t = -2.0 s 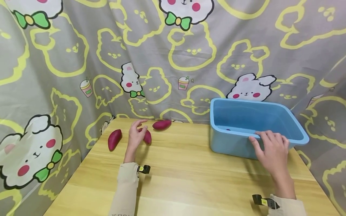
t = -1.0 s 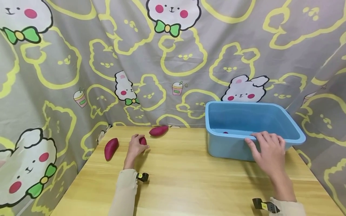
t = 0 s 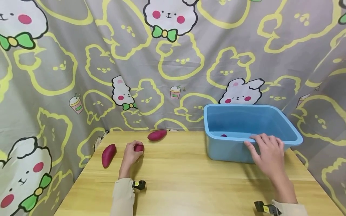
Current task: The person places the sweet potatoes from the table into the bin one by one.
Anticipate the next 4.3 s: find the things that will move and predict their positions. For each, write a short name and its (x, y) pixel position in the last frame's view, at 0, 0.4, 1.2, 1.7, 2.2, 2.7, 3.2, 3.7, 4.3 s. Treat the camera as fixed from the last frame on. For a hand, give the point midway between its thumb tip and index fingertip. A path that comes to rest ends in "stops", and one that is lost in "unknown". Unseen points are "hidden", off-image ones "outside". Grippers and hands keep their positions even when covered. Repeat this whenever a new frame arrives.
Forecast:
purple sweet potato: (138, 149) (137, 147) (138, 141) (141, 133) (149, 126) (152, 121) (151, 119) (157, 117) (167, 117)
left hand: (141, 150) (140, 148) (141, 140) (145, 133) (152, 126) (155, 120) (152, 117) (158, 116) (168, 116)

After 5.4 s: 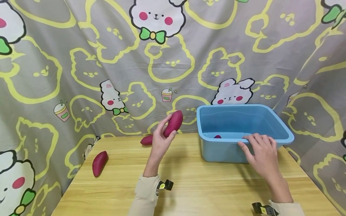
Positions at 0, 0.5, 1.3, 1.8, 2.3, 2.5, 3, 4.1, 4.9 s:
purple sweet potato: (173, 124) (179, 123) (188, 125) (193, 125) (200, 126) (202, 126) (209, 130) (210, 137) (210, 137)
left hand: (174, 124) (179, 126) (186, 127) (191, 127) (197, 127) (199, 126) (204, 128) (189, 128) (168, 126)

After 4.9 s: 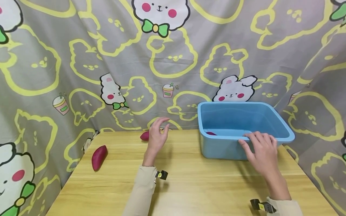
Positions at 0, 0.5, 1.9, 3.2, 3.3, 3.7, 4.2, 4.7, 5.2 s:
purple sweet potato: (148, 136) (148, 136) (153, 136) (147, 134) (147, 134) (146, 131) (145, 129) stops
left hand: (169, 122) (161, 125) (153, 137) (146, 134) (146, 134) (146, 131) (145, 128) stops

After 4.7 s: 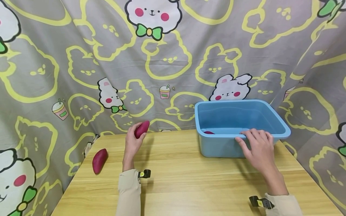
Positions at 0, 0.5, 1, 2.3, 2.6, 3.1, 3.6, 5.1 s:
purple sweet potato: (142, 129) (142, 127) (142, 126) (141, 123) (143, 123) (146, 122) (150, 121) (164, 122)
left hand: (143, 129) (143, 127) (143, 126) (143, 122) (144, 122) (149, 121) (152, 121) (166, 122)

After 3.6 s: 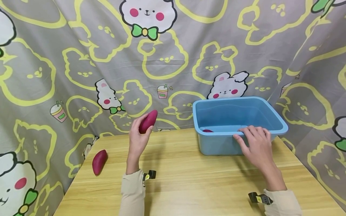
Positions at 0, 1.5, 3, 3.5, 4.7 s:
purple sweet potato: (148, 121) (161, 121) (176, 124) (184, 125) (202, 119)
left hand: (150, 121) (164, 121) (179, 124) (186, 125) (202, 120)

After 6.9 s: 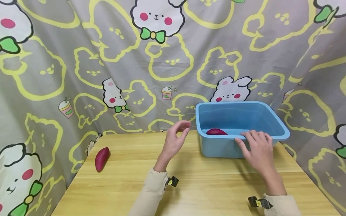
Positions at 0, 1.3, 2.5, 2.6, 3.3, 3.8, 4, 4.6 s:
left hand: (191, 126) (167, 127) (145, 123) (143, 123) (132, 125) (125, 129) (120, 131) (111, 137)

